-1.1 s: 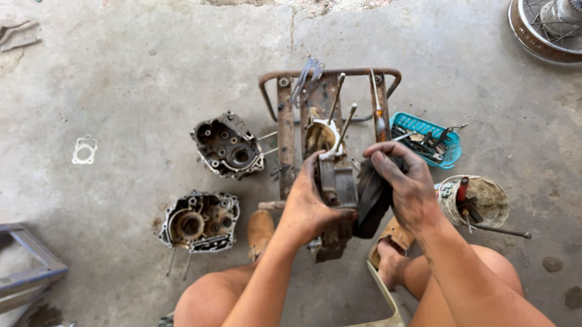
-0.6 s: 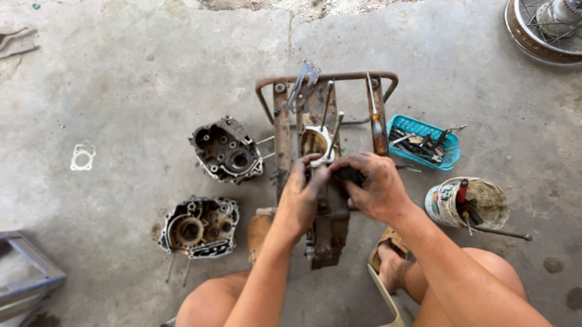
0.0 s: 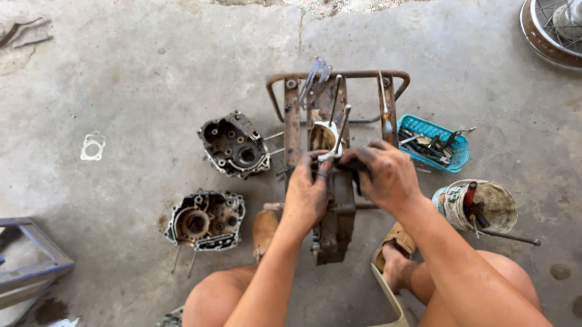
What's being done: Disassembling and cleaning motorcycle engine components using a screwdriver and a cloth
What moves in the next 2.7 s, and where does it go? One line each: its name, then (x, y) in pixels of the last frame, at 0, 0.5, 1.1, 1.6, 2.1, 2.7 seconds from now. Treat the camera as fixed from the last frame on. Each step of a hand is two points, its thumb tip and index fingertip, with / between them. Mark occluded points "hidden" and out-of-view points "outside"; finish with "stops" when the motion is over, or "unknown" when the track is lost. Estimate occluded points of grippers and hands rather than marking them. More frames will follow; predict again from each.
black cloth: (356, 171) (371, 189) (364, 178) (365, 183) (367, 183) (365, 167)
right hand: (362, 172)/(349, 161) (347, 166)/(347, 156) (352, 166)/(353, 155) (356, 166)/(352, 161) (352, 166)/(351, 158) (362, 158)/(370, 155)

